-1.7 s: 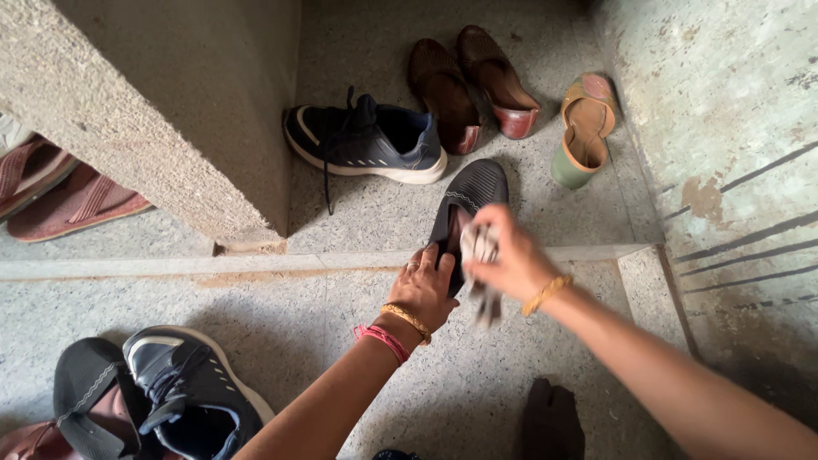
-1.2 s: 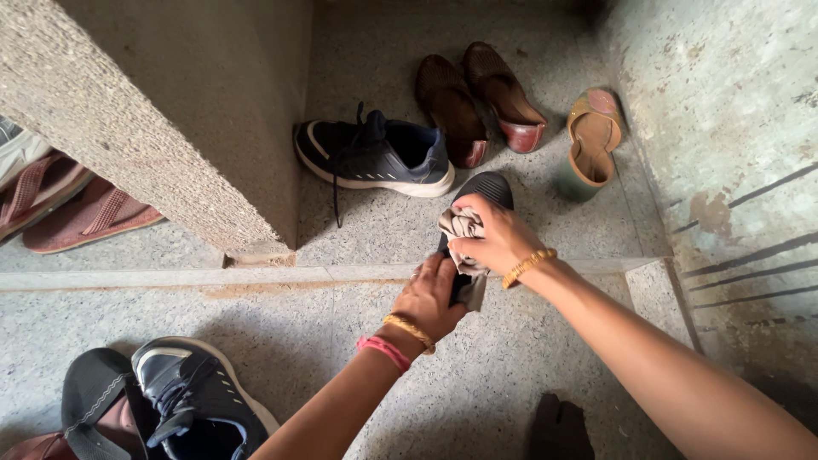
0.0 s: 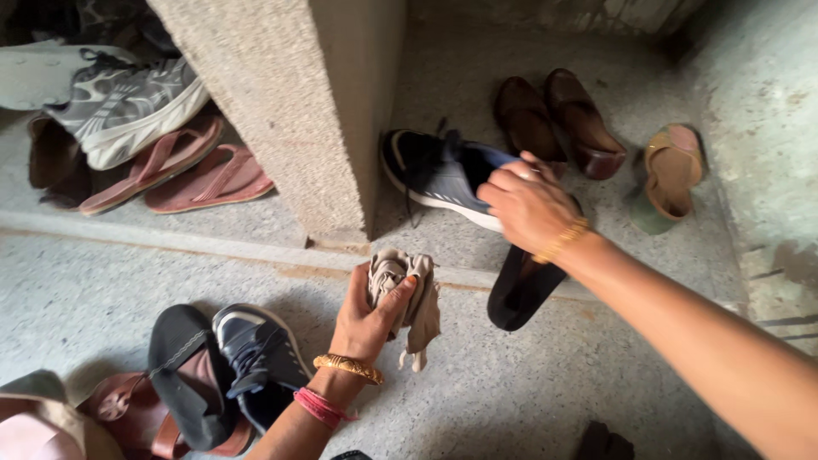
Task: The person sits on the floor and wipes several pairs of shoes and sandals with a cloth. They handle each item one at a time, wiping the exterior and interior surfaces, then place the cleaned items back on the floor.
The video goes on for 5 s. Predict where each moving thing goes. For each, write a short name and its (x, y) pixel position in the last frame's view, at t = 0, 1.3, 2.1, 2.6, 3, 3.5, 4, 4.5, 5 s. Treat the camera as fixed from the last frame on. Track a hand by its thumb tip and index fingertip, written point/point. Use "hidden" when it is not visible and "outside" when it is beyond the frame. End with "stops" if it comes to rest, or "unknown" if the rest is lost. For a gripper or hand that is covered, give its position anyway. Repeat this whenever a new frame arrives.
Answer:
beige cloth: (406, 291) (424, 216) (385, 282) (424, 281) (425, 292) (459, 294) (528, 262) (561, 188) (488, 166)
navy sneaker with white sole: (450, 176) (490, 232) (417, 160) stops
navy sneaker with white sole: (263, 364) (263, 364) (263, 364) (263, 364) (271, 380) (333, 354) (441, 301) (481, 206) (472, 214)
left hand: (410, 281)/(392, 269) (408, 225)/(403, 190) (371, 288)/(358, 254) (363, 330)/(342, 295) (334, 438)/(299, 427) (352, 420)/(351, 389) (433, 380)/(444, 354) (481, 278)/(478, 243) (472, 268)/(469, 246)
right hand: (495, 208)/(487, 201) (552, 251)/(539, 245) (410, 244)/(411, 216) (416, 284)/(406, 251) (418, 289)/(410, 259) (456, 300)/(439, 265) (525, 268)/(523, 253) (560, 186)/(578, 152) (500, 172)/(485, 157)

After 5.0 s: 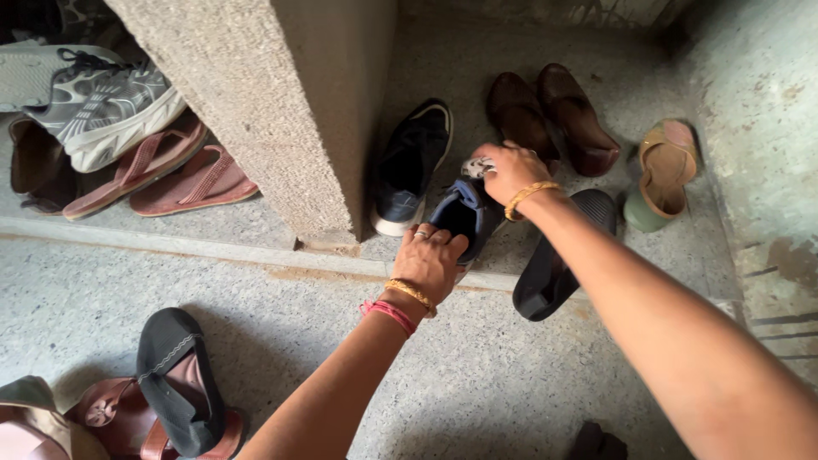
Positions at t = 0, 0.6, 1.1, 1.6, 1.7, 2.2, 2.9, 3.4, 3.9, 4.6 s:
beige cloth: (479, 167) (499, 192) (515, 225) (530, 237) (533, 239) (537, 244) (508, 229) stops
navy sneaker with white sole: (463, 215) (472, 208) (468, 192) (460, 169) (457, 172) (463, 163) stops
brown leather shoe: (520, 118) (520, 118) (520, 118) (520, 118) (520, 118) (520, 118) (520, 118) (528, 119) (537, 101) (650, 40)
brown leather shoe: (576, 119) (576, 119) (576, 119) (576, 119) (576, 119) (576, 119) (576, 119) (581, 107) (579, 97) (686, 63)
left hand: (461, 270)/(459, 247) (465, 267)/(462, 247) (468, 248)/(471, 232) (462, 240)/(448, 192) (453, 240)/(442, 191) (464, 220)/(448, 179) (505, 240)/(491, 206) (500, 249)/(499, 213) stops
right hand: (491, 173)/(476, 158) (501, 196)/(497, 173) (518, 228)/(517, 202) (535, 236)/(533, 211) (538, 239)/(534, 212) (541, 242)/(539, 215) (534, 214)/(535, 197) (535, 184)/(554, 144) (543, 169)/(554, 166) (573, 151)/(579, 136)

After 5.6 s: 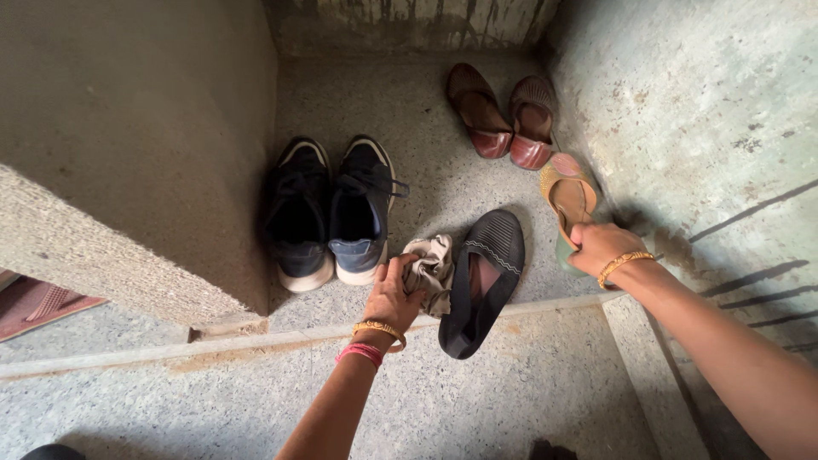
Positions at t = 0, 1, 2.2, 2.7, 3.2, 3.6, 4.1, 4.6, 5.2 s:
beige cloth: (429, 268) (428, 269) (429, 272) (430, 270) (428, 271) (442, 308) (248, 443) outside outside
green and gold embroidered flat shoe: (570, 204) (570, 178) (499, 141) (521, 168) (567, 216) (570, 236) stops
left hand: (423, 295)/(415, 257) (422, 294)/(414, 257) (424, 296)/(415, 259) (422, 296)/(415, 258) (418, 281)/(409, 255) (435, 332)/(428, 297) outside/(212, 443) outside outside
right hand: (574, 257)/(579, 248) (582, 210)/(577, 209) (519, 155)/(522, 150) (551, 197)/(551, 191) (562, 275)/(572, 256) (427, 359)/(428, 275) outside/(222, 420) outside outside

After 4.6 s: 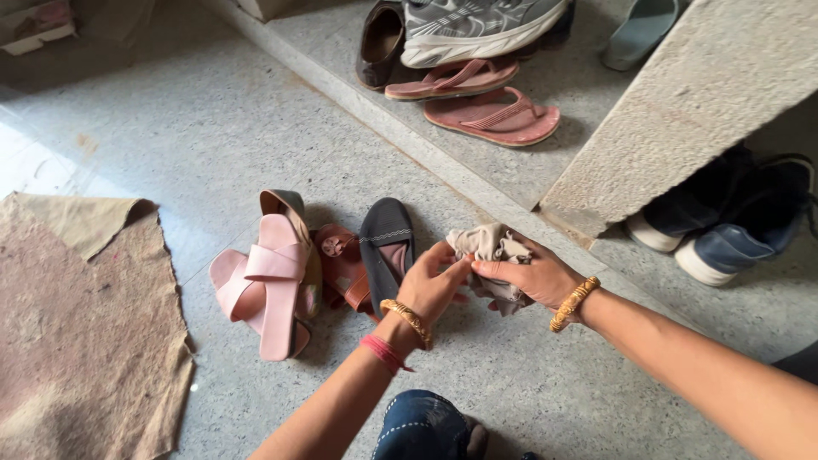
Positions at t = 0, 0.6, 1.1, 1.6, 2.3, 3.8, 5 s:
beige cloth: (492, 257) (471, 258) (517, 243) (587, 296) (572, 321) (552, 362) (635, 414)
pink cross-strap slide sandal: (277, 284) (272, 261) (376, 238) (505, 306) (518, 322) (515, 334) (586, 391)
left hand: (468, 254)/(468, 246) (289, 263)/(264, 270) (382, 245)/(357, 235) (503, 313)/(505, 290) (488, 340)/(504, 294) (470, 334)/(488, 314) (529, 401)/(542, 369)
right hand: (479, 264)/(469, 248) (458, 267)/(459, 250) (500, 251)/(502, 226) (575, 302)/(576, 275) (574, 331)/(583, 304) (565, 377)/(553, 356) (632, 435)/(635, 401)

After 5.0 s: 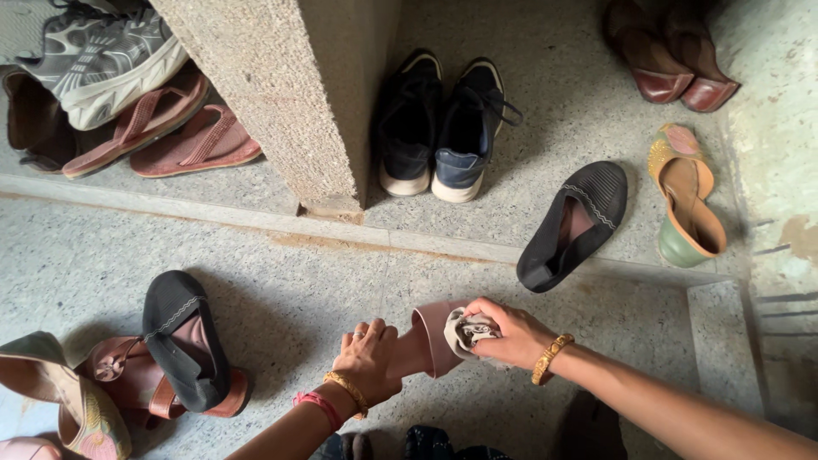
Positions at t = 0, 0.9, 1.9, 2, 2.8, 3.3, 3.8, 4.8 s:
beige cloth: (469, 331) (438, 303) (370, 259) (304, 254) (455, 267) (407, 274) (355, 254) (368, 271)
black knit slip-on shoe: (574, 224) (574, 211) (613, 173) stops
left hand: (392, 380)/(391, 342) (452, 312)/(431, 284) (365, 278)/(382, 253) (305, 276)/(323, 250) (447, 284)/(464, 270) (390, 283)/(400, 269) (358, 265)/(356, 257) (374, 281)/(383, 263)
right hand: (473, 351)/(466, 319) (517, 300)/(508, 262) (541, 277)/(535, 260) (540, 277)/(534, 261) (527, 274)/(520, 260) (524, 281)/(518, 268) (520, 284)/(513, 271) (500, 301)/(494, 284)

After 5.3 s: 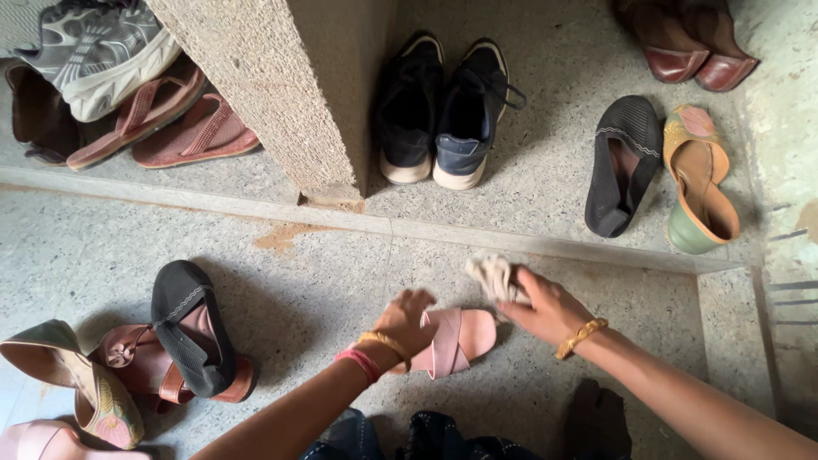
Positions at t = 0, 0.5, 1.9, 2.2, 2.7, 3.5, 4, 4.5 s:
beige cloth: (496, 277) (487, 283) (512, 296) (489, 306) (502, 283) (493, 310) (439, 292) (410, 253)
pink cross-strap slide sandal: (432, 342) (430, 341) (462, 285) (480, 272) (467, 287) (451, 306) (434, 258) (414, 272)
left hand: (435, 322)/(435, 301) (442, 336)/(435, 334) (482, 323)/(479, 287) (465, 290)/(461, 273) (470, 260)/(494, 278) (447, 273)/(461, 287) (366, 244)/(427, 241) (354, 255)/(413, 246)
right hand: (499, 306)/(506, 277) (507, 304)/(484, 275) (510, 299)/(505, 293) (509, 304)/(498, 291) (498, 284)/(494, 253) (497, 298)/(490, 269) (461, 318)/(439, 298) (431, 281)/(413, 256)

